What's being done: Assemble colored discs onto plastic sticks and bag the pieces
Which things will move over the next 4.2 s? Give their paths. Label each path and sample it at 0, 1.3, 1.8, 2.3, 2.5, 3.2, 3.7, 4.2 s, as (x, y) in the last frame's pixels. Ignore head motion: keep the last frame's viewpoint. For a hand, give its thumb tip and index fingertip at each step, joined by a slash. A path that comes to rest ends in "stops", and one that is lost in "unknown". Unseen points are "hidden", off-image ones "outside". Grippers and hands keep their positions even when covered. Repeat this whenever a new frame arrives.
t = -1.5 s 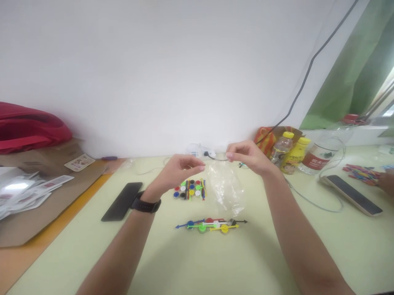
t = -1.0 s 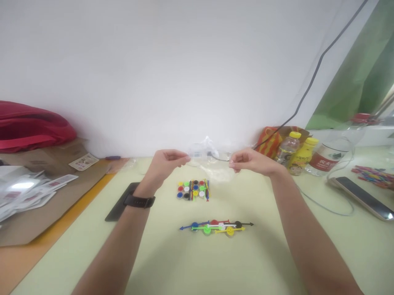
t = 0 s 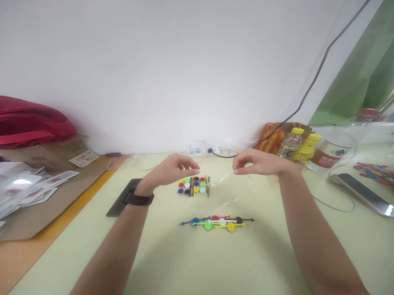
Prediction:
clear plastic bag: (218, 185) (211, 162) (205, 180) (206, 190) (207, 191) (203, 189) (200, 184) (189, 174)
left hand: (200, 172)/(198, 174) (198, 167)/(192, 172) (199, 179)/(207, 170) (212, 210)/(223, 196) (216, 212)/(226, 194) (206, 205)/(220, 186) (202, 199)/(215, 181) (187, 178)/(195, 166)
right hand: (236, 175)/(239, 177) (240, 165)/(231, 163) (231, 180)/(217, 179) (234, 222)/(204, 202) (243, 235)/(202, 208) (245, 220)/(205, 186) (230, 194)/(210, 174) (205, 215)/(206, 217)

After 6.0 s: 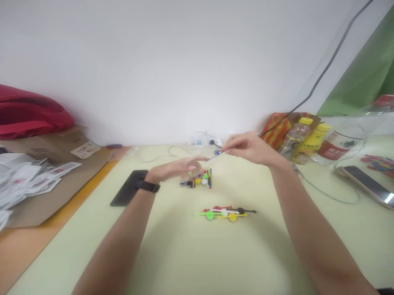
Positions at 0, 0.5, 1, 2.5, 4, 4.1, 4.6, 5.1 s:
blue arrow stick with disc: (218, 152) (214, 163) (193, 180) (190, 174) (195, 180) (194, 181) (191, 174) (190, 174)
red arrow stick with disc: (217, 208) (217, 208) (217, 208) (225, 180) (202, 178) (201, 179) (199, 169) (198, 169)
white arrow stick with disc: (225, 212) (225, 212) (225, 212) (225, 212) (225, 212) (225, 212) (225, 212) (221, 203)
left hand: (197, 169)/(209, 160) (204, 170)/(216, 162) (207, 171)/(218, 163) (198, 165)/(208, 158) (207, 169)/(220, 163) (207, 169)/(218, 163) (197, 162)/(209, 157) (195, 160)/(208, 156)
right hand: (225, 153)/(220, 153) (222, 156)/(220, 157) (222, 153)/(222, 155) (229, 179)/(229, 180) (218, 159)/(218, 162) (221, 154)/(222, 158) (222, 210)/(216, 206) (215, 200)/(213, 200)

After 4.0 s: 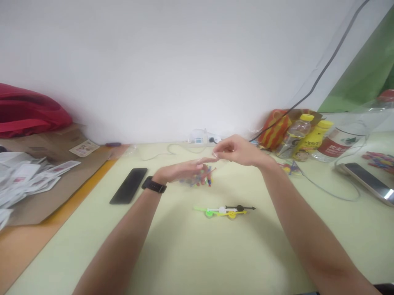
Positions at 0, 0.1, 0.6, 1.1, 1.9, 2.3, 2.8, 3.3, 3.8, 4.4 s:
clear plastic bag: (201, 170) (200, 171) (199, 164) (199, 164) (203, 166) (201, 170) (206, 166) (213, 157) (197, 147) (200, 149)
blue arrow stick with disc: (192, 179) (192, 179) (189, 172) (188, 172) (192, 178) (196, 177) (201, 177) (206, 176) (191, 155) (197, 157)
red arrow stick with disc: (199, 176) (198, 177) (197, 167) (196, 168) (199, 175) (203, 174) (207, 173) (210, 173) (192, 152) (194, 154)
white arrow stick with disc: (222, 210) (222, 210) (222, 210) (219, 201) (219, 149) (205, 164) (193, 179) (203, 172) hidden hidden
green arrow stick with disc: (209, 213) (209, 213) (209, 213) (209, 213) (209, 213) (209, 213) (209, 213) (209, 213) (209, 213) (205, 200)
left hand: (205, 167)/(218, 161) (204, 167)/(217, 161) (195, 161)/(207, 155) (193, 159)/(206, 154) (198, 164)/(215, 161) (201, 164)/(219, 161) (202, 164)/(220, 163) (206, 151)/(222, 168) (196, 142)/(200, 148) (208, 160)/(206, 156)
right hand: (216, 157)/(216, 160) (219, 152)/(220, 156) (220, 208)/(215, 204) (213, 198)/(211, 199) (233, 145)/(234, 143) (218, 158)/(216, 157) (220, 163)/(220, 165) (229, 143)/(229, 145) (223, 176)/(221, 177) (201, 199)/(197, 198)

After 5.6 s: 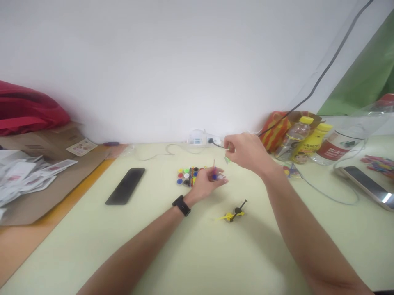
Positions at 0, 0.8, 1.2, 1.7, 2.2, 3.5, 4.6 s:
clear plastic bag: (217, 166) (212, 165) (215, 173) (219, 180) (221, 181) stops
blue arrow stick with disc: (214, 176) hidden hidden (212, 185) (213, 186) (214, 188) (215, 189)
red arrow stick with disc: (214, 172) (208, 172) (210, 179) (211, 181) (215, 181) (215, 183) (217, 184)
green arrow stick with disc: (227, 159) (220, 173) (221, 181) (223, 185) (225, 186) hidden hidden
black arrow stick with disc: (238, 211) (238, 211) (240, 205) (239, 200) (246, 193) (228, 169) (227, 183)
yellow arrow stick with disc: (229, 216) (229, 216) (229, 216) (229, 216) (229, 216) (229, 216) (220, 233)
left hand: (229, 181)/(225, 173) (227, 178)/(222, 172) (229, 186)/(224, 180) (230, 190)/(225, 180) (230, 193)/(227, 181) (232, 193)/(227, 183) (234, 193)/(230, 180)
right hand: (232, 151)/(228, 152) (251, 195)/(243, 196) (248, 203)/(247, 210) (250, 200)/(239, 199) (255, 197)/(243, 189) (236, 161)/(230, 164) (225, 226)/(226, 236)

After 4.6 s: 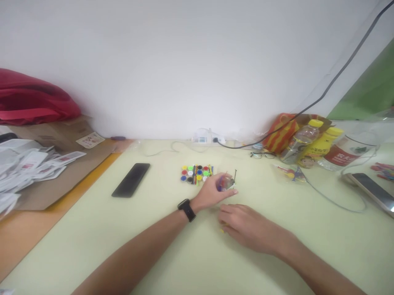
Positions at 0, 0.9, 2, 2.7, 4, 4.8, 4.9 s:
clear plastic bag: (228, 178) (228, 176) (230, 180) (231, 176) (221, 180) (226, 209) (226, 208)
blue arrow stick with disc: (219, 188) (219, 188) hidden hidden (210, 185) (217, 217) (216, 216)
green arrow stick with disc: hidden hidden hidden hidden (223, 189) (231, 212) (229, 211)
black arrow stick with disc: (232, 182) (231, 181) (233, 180) hidden (225, 184) (225, 215) (224, 214)
yellow arrow stick with disc: (222, 230) (236, 158) (237, 178) (240, 181) (232, 182) (227, 195) (225, 195)
left hand: (239, 193)/(234, 179) (236, 191)/(232, 179) (234, 190)/(233, 174) (235, 184)/(239, 179) (231, 169)/(219, 171) (222, 203)/(216, 179) (222, 203)/(217, 181)
right hand: (228, 224)/(229, 233) (246, 156)/(245, 157) (247, 174)/(246, 180) (248, 178)/(243, 180) (242, 175)/(242, 181) (241, 173)/(239, 169) (239, 176)/(236, 173)

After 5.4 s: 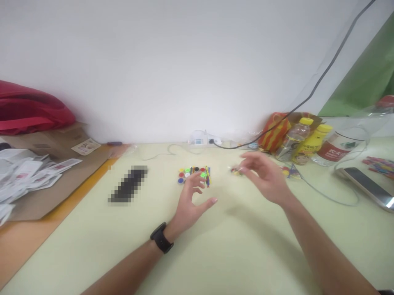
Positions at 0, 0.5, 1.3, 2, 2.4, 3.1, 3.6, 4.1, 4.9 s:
clear plastic bag: (239, 170) (224, 200) (219, 212) (215, 224) (216, 223) (221, 224) (221, 219) (218, 204) (214, 195)
blue arrow stick with disc: hidden hidden (213, 217) (205, 225) hidden hidden hidden hidden (205, 199)
white arrow stick with disc: hidden hidden hidden (208, 235) (207, 239) (204, 236) (203, 226) (207, 217) hidden
green arrow stick with disc: (230, 206) (235, 199) (227, 216) (219, 232) (218, 236) (215, 236) (213, 228) (216, 216) hidden
black arrow stick with disc: (225, 206) (232, 196) hidden hidden hidden hidden hidden hidden hidden
yellow arrow stick with disc: (222, 196) (224, 197) (219, 200) (222, 213) (224, 218) (224, 222) (224, 217) (223, 203) (217, 191)
left hand: (215, 200)/(204, 175) (224, 212)/(225, 197) (220, 205)/(217, 202) (221, 207)/(214, 207) (222, 210)/(209, 203) (223, 211)/(215, 197) (221, 206)/(217, 208) (214, 198)/(206, 202) (220, 212)/(212, 181)
right hand: (241, 172)/(238, 161) (232, 183)/(225, 179) (225, 200)/(215, 194) (223, 203)/(219, 205) (224, 196)/(227, 209) (225, 193)/(220, 194) (234, 196)/(226, 192) (236, 185)/(233, 189) (230, 187)/(227, 191)

